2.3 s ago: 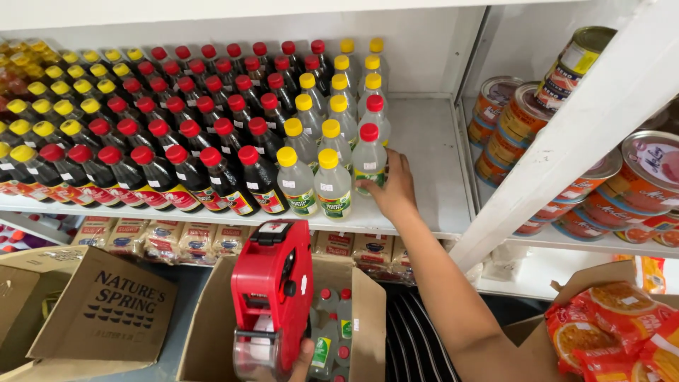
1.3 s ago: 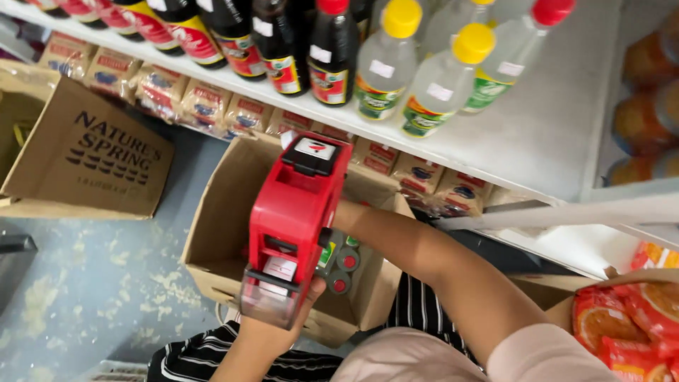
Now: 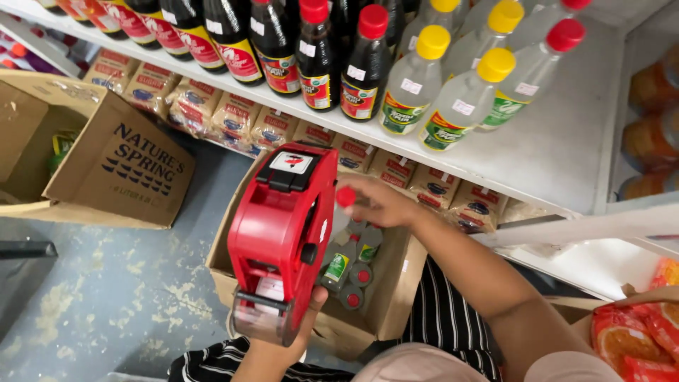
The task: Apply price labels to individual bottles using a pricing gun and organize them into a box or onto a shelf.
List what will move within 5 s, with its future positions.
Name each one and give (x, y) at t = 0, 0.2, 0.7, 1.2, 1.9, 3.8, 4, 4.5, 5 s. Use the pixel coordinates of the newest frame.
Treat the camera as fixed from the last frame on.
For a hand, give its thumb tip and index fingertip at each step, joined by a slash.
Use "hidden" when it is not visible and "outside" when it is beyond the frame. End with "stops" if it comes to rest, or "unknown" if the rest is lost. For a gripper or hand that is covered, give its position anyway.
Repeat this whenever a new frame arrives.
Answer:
red pricing gun: (282, 239) (287, 238) (352, 252) (364, 248) (354, 246) (321, 228) (314, 222) (305, 231) (281, 233)
clear red-capped vinegar bottle: (339, 215) (358, 208) (406, 179) (419, 179) (418, 171) (505, 117) stops
left hand: (326, 292)/(312, 277) (332, 297)/(318, 277) (374, 313)/(361, 275) (380, 310)/(364, 272) (366, 309)/(362, 278) (338, 287)/(323, 240) (336, 280)/(327, 247) (338, 290)/(317, 256) (315, 287)/(300, 266)
right hand: (346, 221)/(329, 195) (382, 177)/(360, 167) (451, 159)/(399, 151) (466, 158)/(421, 145) (468, 149)/(426, 127) (505, 119)/(541, 76) (529, 119)/(549, 76) (453, 188)/(479, 167) (309, 221)/(309, 211)

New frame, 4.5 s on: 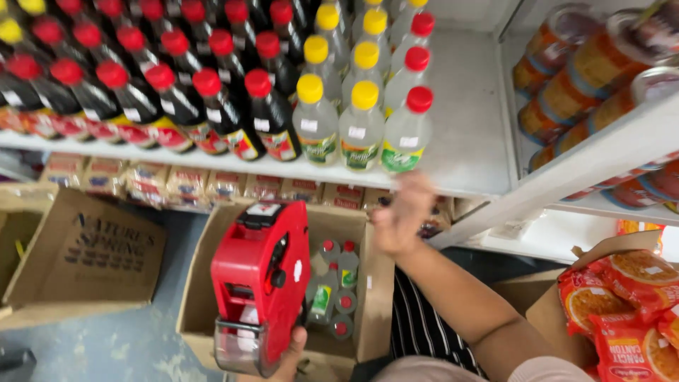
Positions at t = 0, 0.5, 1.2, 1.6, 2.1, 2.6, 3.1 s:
red pricing gun: (262, 284) (239, 292) (236, 292) (208, 299) (218, 305) (264, 303) (274, 294)
clear red-capped vinegar bottle: hidden hidden hidden (292, 255) (300, 245) (293, 230) (301, 229)
left hand: (305, 333)/(279, 305) (279, 336)/(264, 320) (271, 339)/(258, 329) (257, 342)/(245, 321) (262, 349)/(247, 323) (292, 352)/(261, 321) (299, 346)/(285, 322)
right hand: (376, 210)/(391, 187) (280, 272)/(280, 261) (274, 255)/(277, 251) (304, 254)/(294, 237) (314, 228)/(292, 227) (316, 220)/(290, 207) (321, 227)/(299, 205)

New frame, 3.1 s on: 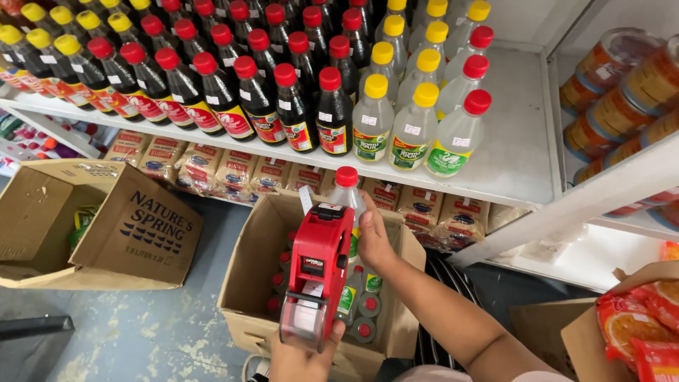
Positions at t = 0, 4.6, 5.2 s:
red pricing gun: (317, 274) (293, 238) (255, 252)
clear red-capped vinegar bottle: (347, 215) (489, 19) (489, 19)
left hand: (338, 325)/(325, 302) (315, 291)/(301, 265) (280, 295)/(269, 281)
right hand: (368, 214)/(346, 194) (480, 139)/(491, 136) (311, 256)/(308, 250)

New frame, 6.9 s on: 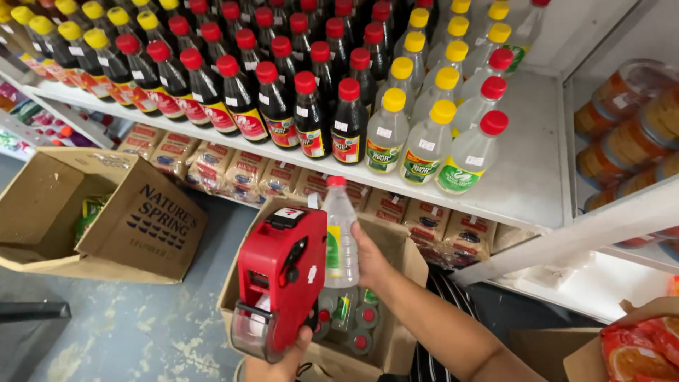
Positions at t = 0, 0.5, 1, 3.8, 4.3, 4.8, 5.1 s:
red pricing gun: (282, 280) (309, 278) (319, 278) hidden hidden (332, 235) (286, 234)
clear red-capped vinegar bottle: (338, 236) (345, 233) (351, 230) (527, 63) (521, 42) (515, 53) (515, 53)
left hand: (309, 329)/(301, 303) (330, 329)/(315, 298) (335, 331)/(323, 302) unknown
right hand: (355, 222)/(324, 223) (373, 218)/(326, 221) (378, 231)/(348, 208) (501, 92)/(544, 71) (498, 69)/(522, 53) (512, 116)/(546, 103) (356, 276)/(354, 257)

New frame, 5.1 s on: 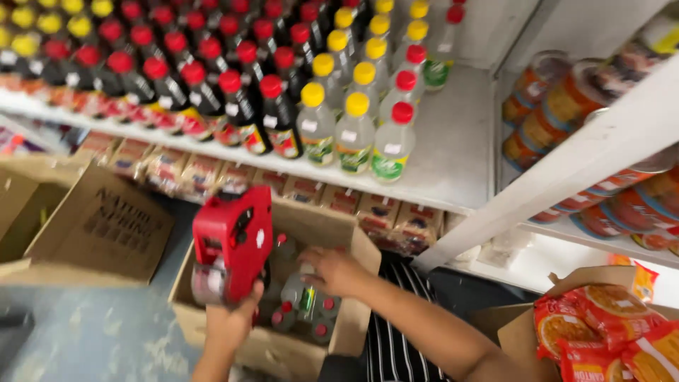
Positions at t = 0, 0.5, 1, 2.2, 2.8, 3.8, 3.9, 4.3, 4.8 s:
red pricing gun: (232, 244) (235, 238) (243, 253) (194, 260) (200, 262) (233, 267) (231, 266) (240, 265) (226, 282)
clear red-capped vinegar bottle: hidden hidden hidden (237, 261) (244, 250) (277, 230) (276, 231) (273, 229) (285, 222)
left hand: (260, 287)/(254, 277) (251, 276)/(240, 268) (247, 288)/(235, 270) (231, 293)/(221, 280) (252, 298)/(239, 282) (247, 313)/(236, 290) (245, 313)/(239, 291) (248, 317)/(244, 302) (237, 334)/(229, 295)
right hand: (304, 281)/(303, 262) (334, 269)/(335, 267) (312, 288)/(310, 285) (254, 258)/(251, 239) (278, 196)/(275, 200) (308, 221)/(293, 207) (304, 223)/(289, 207) (297, 233)/(291, 204) (315, 228)/(292, 199)

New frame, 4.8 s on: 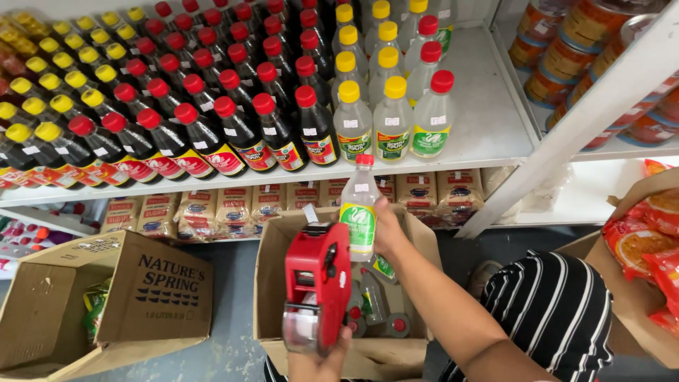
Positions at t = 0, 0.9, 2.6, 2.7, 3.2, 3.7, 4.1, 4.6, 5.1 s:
red pricing gun: (317, 286) (292, 282) hidden hidden hidden hidden (295, 269) (299, 290) (304, 294)
clear red-capped vinegar bottle: (360, 210) (352, 224) (458, 41) (458, 28) (451, 17) (467, 19) hidden hidden hidden
left hand: (347, 331)/(324, 298) (329, 319)/(306, 287) unknown
right hand: (389, 207)/(349, 191) (358, 197)/(342, 197) (448, 62)/(474, 14) (446, 53)/(471, 7) (440, 41)/outside (443, 114)/(453, 104) (343, 266)/(349, 257) (348, 312)/(341, 308) (342, 315)/(331, 309)

